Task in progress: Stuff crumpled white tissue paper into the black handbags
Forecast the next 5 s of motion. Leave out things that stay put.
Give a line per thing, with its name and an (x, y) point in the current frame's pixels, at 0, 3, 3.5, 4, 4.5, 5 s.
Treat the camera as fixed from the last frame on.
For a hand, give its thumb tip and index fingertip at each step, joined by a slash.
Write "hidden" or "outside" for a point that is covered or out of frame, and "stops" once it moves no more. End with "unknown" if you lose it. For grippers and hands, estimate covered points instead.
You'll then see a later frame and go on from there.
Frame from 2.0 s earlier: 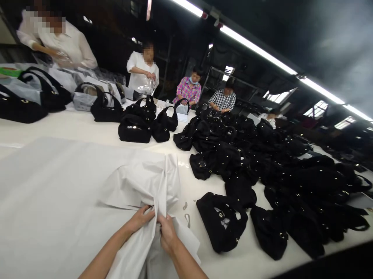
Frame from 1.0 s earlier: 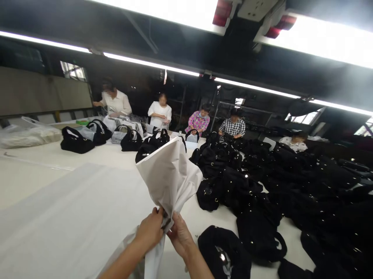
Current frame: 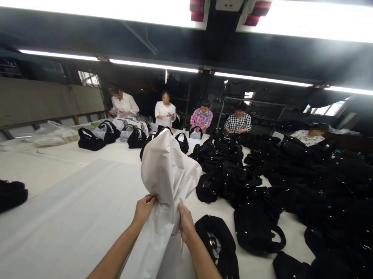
white tissue paper sheet: (165, 198) (142, 205) (151, 232) (153, 243) (165, 219) (171, 200)
left hand: (156, 196)/(159, 197) (138, 195)/(138, 194) (131, 222)/(132, 217) (149, 217)/(147, 216) (172, 217)/(171, 224) (175, 212)/(173, 209)
right hand: (180, 202)/(175, 203) (134, 202)/(131, 201) (182, 234)/(194, 225) (188, 234)/(188, 233) (167, 232)/(169, 229) (182, 229)/(179, 215)

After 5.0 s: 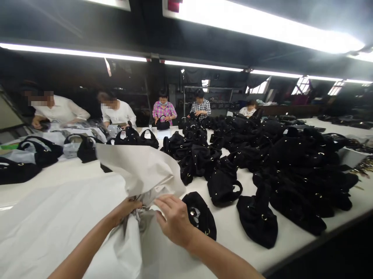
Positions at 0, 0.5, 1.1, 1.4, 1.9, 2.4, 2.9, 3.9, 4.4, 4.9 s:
white tissue paper sheet: (140, 194) (199, 179) (238, 162) (240, 162) (247, 198) (238, 241) (249, 243) (212, 224) (213, 225) hidden
black handbag with gold rings: (200, 217) (200, 217) (200, 217) (200, 217) (200, 217) (200, 217) (197, 219) (193, 230) (188, 225) (182, 224)
left hand: (148, 203)/(146, 201) (177, 231)/(181, 206) (218, 169)/(224, 154) (221, 157)/(220, 151) (240, 196)/(240, 184) (244, 225)/(247, 228) (190, 204)/(186, 195) (179, 230)/(180, 230) (173, 230)/(176, 221) (169, 233)/(172, 222)
right hand: (154, 212)/(149, 202) (176, 205)/(163, 192) (249, 152)/(237, 144) (264, 173)/(252, 162) (238, 200)/(243, 169) (231, 235)/(225, 194) (236, 216)/(236, 199) (196, 234)/(189, 221) (188, 233)/(184, 223) unknown

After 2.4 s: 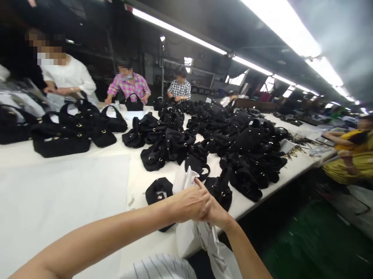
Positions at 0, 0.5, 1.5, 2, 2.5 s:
white tissue paper sheet: (197, 225) (207, 221) (177, 208) (178, 208) hidden
black handbag with gold rings: (160, 198) (164, 204) (158, 215) (152, 212) (145, 211)
left hand: (205, 210)/(207, 211) (158, 191)/(154, 182) (144, 217)/(145, 217) (137, 219)/(141, 210) (132, 222)/(136, 211)
right hand: (192, 220)/(192, 182) (200, 199)/(202, 184) (161, 219)/(155, 208) (152, 220)/(150, 210) unknown

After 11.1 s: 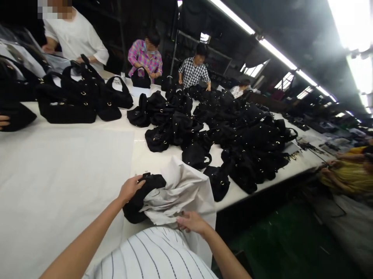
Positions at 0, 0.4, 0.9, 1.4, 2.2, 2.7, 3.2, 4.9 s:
white tissue paper sheet: (178, 198) (170, 170) (133, 163) (161, 163) (154, 179) (151, 186) (140, 188) (136, 186)
black handbag with gold rings: (142, 198) (143, 200) (147, 204) (149, 205) (147, 202) (143, 206) (140, 209) (130, 207)
left hand: (145, 180)/(144, 181) (135, 198)/(133, 196) (139, 205)/(132, 202) (139, 194)/(143, 179) (135, 183)/(138, 177) (137, 182)/(141, 177) (120, 192)/(128, 179) (131, 183)/(130, 178)
right hand: (175, 219)/(175, 217) (178, 182)/(185, 179) (137, 170)/(140, 159) (164, 173)/(165, 158) (154, 195)/(150, 187) (142, 190)/(142, 197) (134, 206)/(126, 193) (130, 193)/(129, 197)

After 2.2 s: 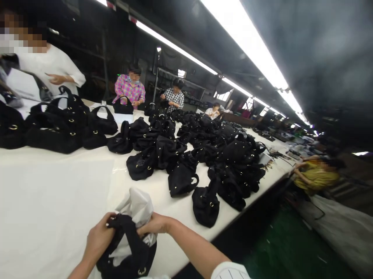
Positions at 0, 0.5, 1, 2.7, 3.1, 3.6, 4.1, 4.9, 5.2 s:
white tissue paper sheet: (136, 215) (133, 225) (118, 231) (113, 229) (113, 233) hidden hidden hidden hidden
black handbag with gold rings: (126, 250) (121, 256) (117, 262) (103, 261) (97, 264) (99, 255) (92, 259) (85, 258) (91, 256)
left hand: (111, 225)/(116, 216) (114, 224)/(119, 216) (90, 243)/(103, 221) (106, 226)/(105, 220) (95, 228)/(97, 221) (104, 230)/(107, 224) (74, 252)/(67, 249) (76, 251)/(75, 251) (79, 251)/(75, 254)
right hand: (136, 236)/(131, 226) (121, 233)/(121, 243) (109, 260)/(99, 242) (104, 241)/(102, 247) (110, 253)/(94, 247) (99, 251)/(95, 255) unknown

